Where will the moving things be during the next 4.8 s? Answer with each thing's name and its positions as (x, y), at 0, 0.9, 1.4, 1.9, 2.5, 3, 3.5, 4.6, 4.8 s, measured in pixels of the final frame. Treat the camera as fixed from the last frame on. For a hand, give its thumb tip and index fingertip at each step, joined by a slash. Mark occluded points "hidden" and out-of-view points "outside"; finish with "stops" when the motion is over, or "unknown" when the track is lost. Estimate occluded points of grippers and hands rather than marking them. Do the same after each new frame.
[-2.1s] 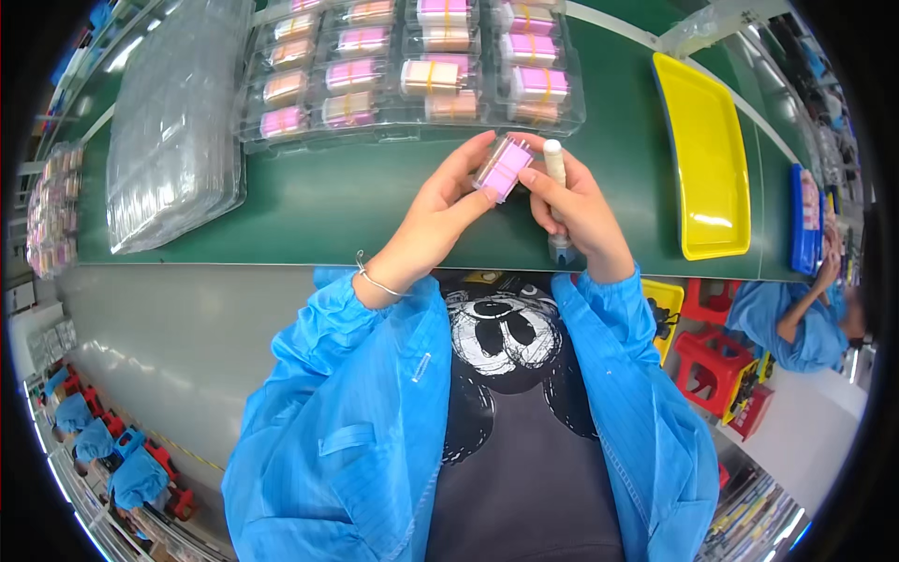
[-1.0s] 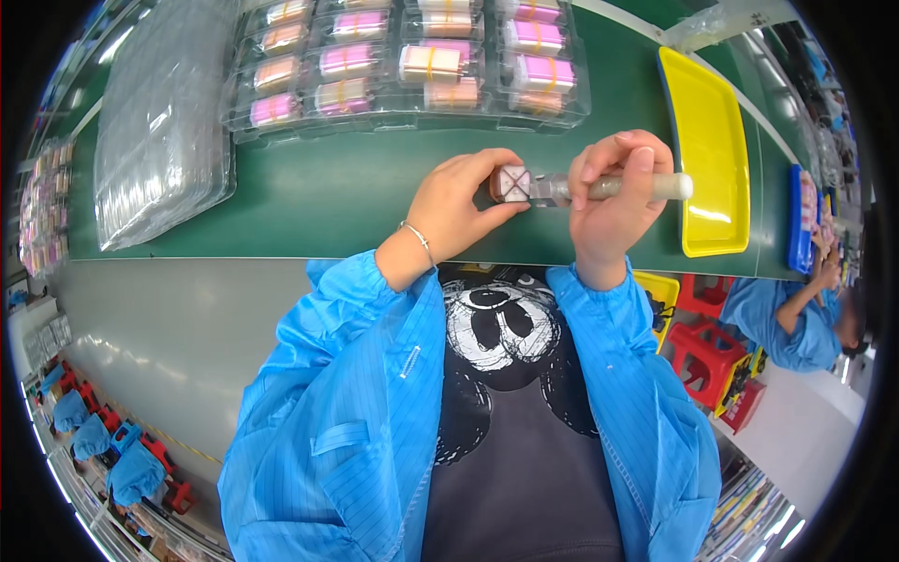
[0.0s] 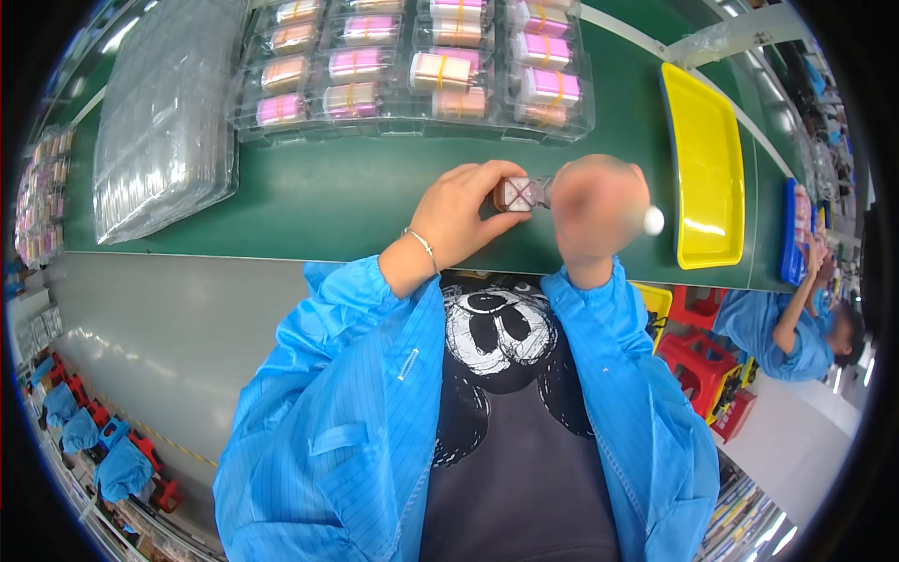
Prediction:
pink and white banded charger bundle: (514, 194) (452, 177) (455, 123) outside stops
metal tool with white taped handle: (604, 208) (577, 190) (589, 189) stops
left hand: (521, 219)/(517, 176) (420, 146)/(481, 129) (471, 144)/(438, 78) outside (452, 38)/outside (514, 5)/outside unknown
right hand: (591, 173)/(582, 190) (545, 188)/(551, 167) (586, 213)/(579, 211) (592, 204)/(583, 202) (579, 202)/(573, 200) (581, 200)/(573, 199) (581, 199)/(573, 198) (777, 284)/(786, 282) (781, 282)/(782, 279)

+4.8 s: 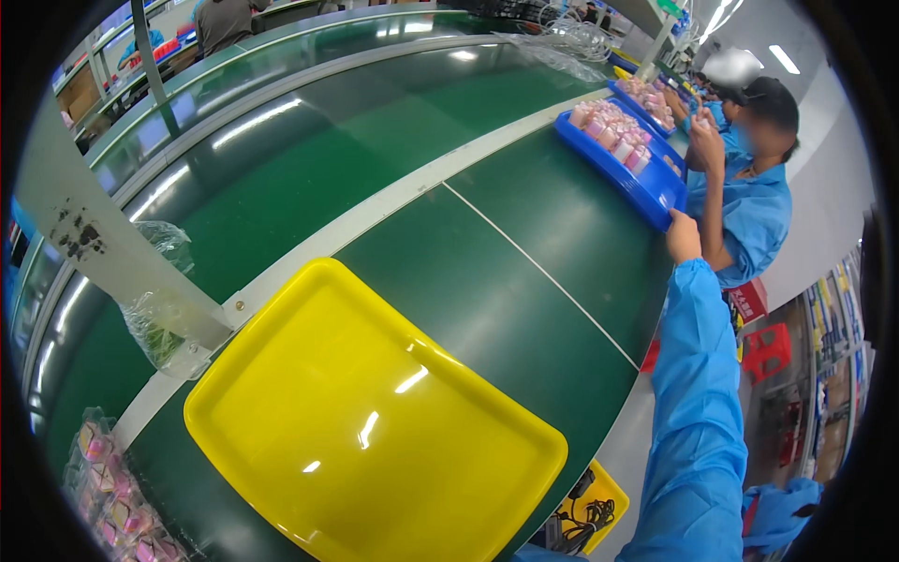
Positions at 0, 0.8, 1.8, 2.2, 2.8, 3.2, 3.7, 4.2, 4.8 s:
blue plastic tray: (621, 162) (625, 160) (627, 157) (588, 226) (402, 492) (365, 510) (339, 525) (341, 541) (341, 541)
bunch of pink and white banded bundles: hidden hidden hidden (529, 156) (284, 445) (262, 462) hidden hidden outside
right hand: (672, 218)/(668, 210) (671, 207)/(676, 206) (675, 195)/(668, 195) (675, 325)/(662, 317) (511, 557)/(508, 533) outside/(508, 556) (446, 541)/(438, 529) (402, 513)/(454, 443) (325, 478)/(396, 374)

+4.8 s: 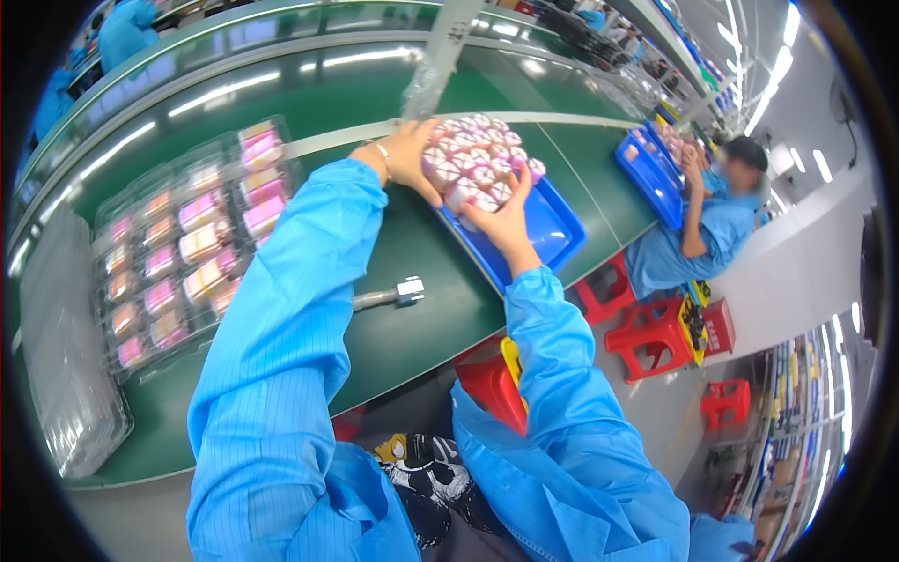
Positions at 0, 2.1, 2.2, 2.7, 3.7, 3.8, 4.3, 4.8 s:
bunch of pink and white banded bundles: (464, 171) (319, 278) (226, 355) (158, 406) (162, 404) stops
pink and white banded charger bundle: hidden hidden hidden hidden (221, 386) (223, 389) (256, 360) (315, 349)
pink and white banded charger bundle: hidden (382, 204) (256, 275) (147, 358) (164, 367) stops
left hand: (433, 203)/(437, 120) (370, 305)/(328, 217) (282, 381)/(206, 321) (201, 421)/(129, 391) (200, 427)/(173, 420) (207, 419)/(180, 411) (241, 442)/(215, 438) (320, 376)/(289, 332)
right hand: (461, 209)/(522, 164) (396, 298)/(394, 215) (304, 371)/(264, 299) (201, 418)/(159, 383) (217, 410)/(192, 382) (220, 410)/(191, 381) (263, 378)/(246, 340) (328, 366)/(312, 328)

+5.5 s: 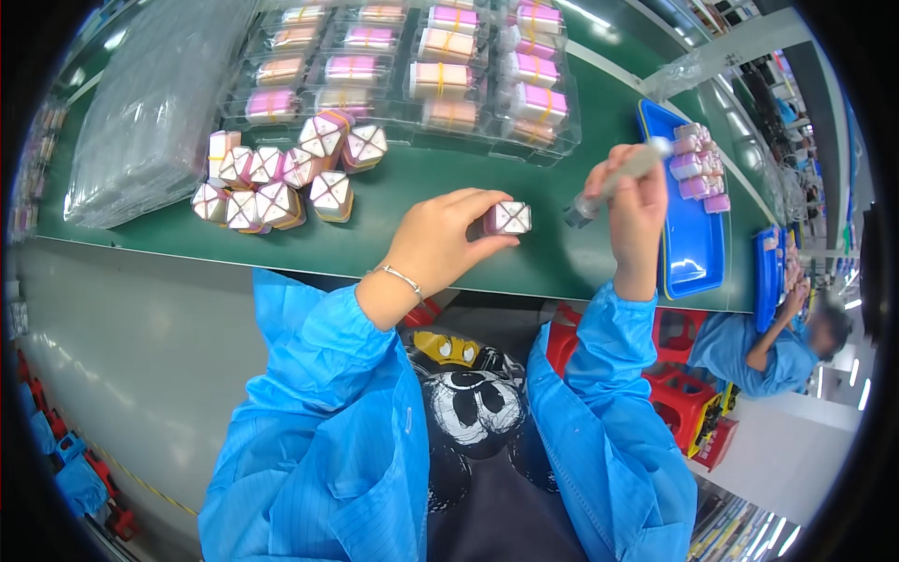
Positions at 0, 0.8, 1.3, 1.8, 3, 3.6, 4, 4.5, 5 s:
metal tool with white taped handle: (615, 181) (577, 199) (579, 196) (581, 197) (513, 187) (546, 169) (542, 193) (552, 195) (552, 198)
pink and white banded charger bundle: (507, 219) (499, 222) (501, 219) (497, 221) (456, 191) (494, 188) (487, 189) (492, 196) (491, 201)
left hand: (508, 243)/(504, 200) (511, 244)/(506, 205) (513, 246)/(507, 199) (504, 244)/(502, 199) (394, 173)/(460, 168) (495, 228)/(469, 149) (497, 234)/(464, 143) (493, 243)/(469, 159) (490, 247)/(467, 159)
right hand: (611, 173)/(617, 158) (556, 159)/(544, 147) (557, 159)/(551, 186) (556, 163)/(554, 194) (483, 159)/(456, 156) (501, 154)/(494, 134) (494, 239)/(481, 144) (495, 245)/(488, 156) (490, 251)/(489, 160)

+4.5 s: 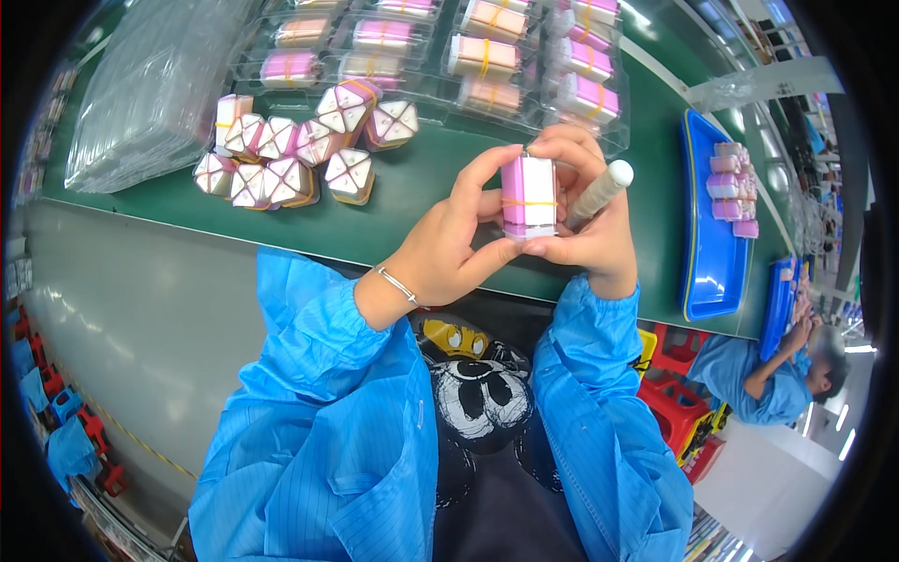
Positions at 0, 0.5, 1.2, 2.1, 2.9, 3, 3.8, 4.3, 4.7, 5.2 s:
metal tool with white taped handle: (591, 201) (590, 205) (584, 207) (596, 214) (589, 203) (588, 202) (603, 210) (751, 336) (740, 307) (762, 311)
pink and white banded charger bundle: (530, 195) (527, 200) (528, 197) (531, 199) (522, 188) (521, 186) (553, 198) (781, 310) (765, 276) (773, 259)
left hand: (523, 245)/(509, 150) (519, 249)/(507, 150) (524, 252)/(500, 134) (516, 245)/(507, 136) (514, 240)/(482, 125) (516, 239)/(479, 125) (522, 247)/(496, 146) (491, 241)/(499, 230) (474, 233)/(479, 230) (590, 275)/(597, 271)
right hand: (526, 250)/(532, 151) (521, 255)/(532, 156) (510, 269)/(530, 136) (508, 240)/(543, 158) (512, 249)/(549, 126) (522, 248)/(549, 128) (554, 209)/(558, 155) (763, 305)/(754, 311) (761, 291)/(753, 291) (765, 289)/(757, 294)

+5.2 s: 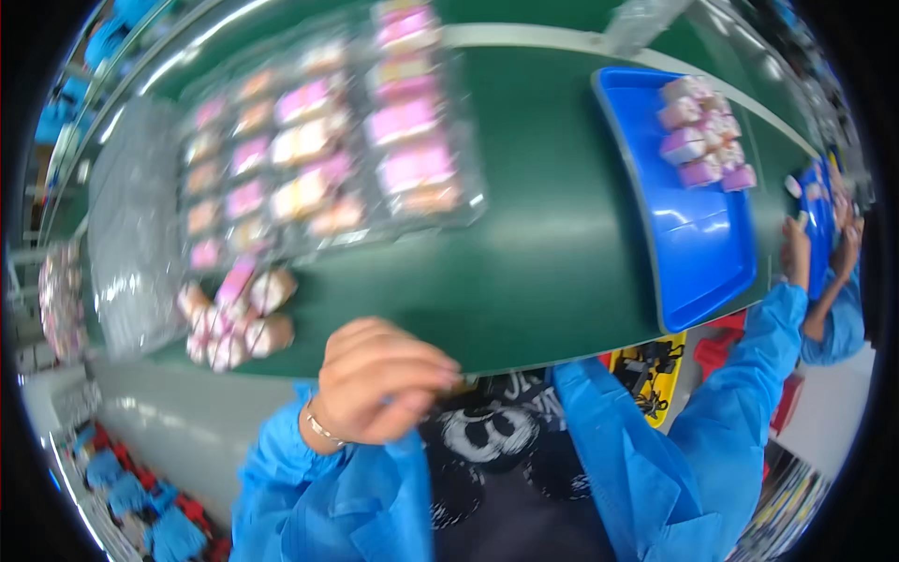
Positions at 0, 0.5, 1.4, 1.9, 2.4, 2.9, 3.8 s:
metal tool with white taped handle: (796, 242) (387, 305) (480, 315) (562, 348) (448, 369) (451, 365) (467, 345)
pink and white banded charger bundle: (239, 281) (239, 281) (432, 336) (441, 325) (439, 329) (432, 333) (432, 337)
left hand: (427, 392)/(437, 385) outside (436, 349)/(414, 293) (469, 340)/(452, 288) (467, 331)/(453, 297) (467, 338)/(454, 301) (465, 334)/(453, 305)
right hand: (793, 215)/(786, 223) (357, 324)/(352, 271) (444, 339)/(448, 303) (593, 305)/(542, 273) (431, 336)/(409, 314) (423, 338)/(437, 344) (436, 302)/(457, 336)

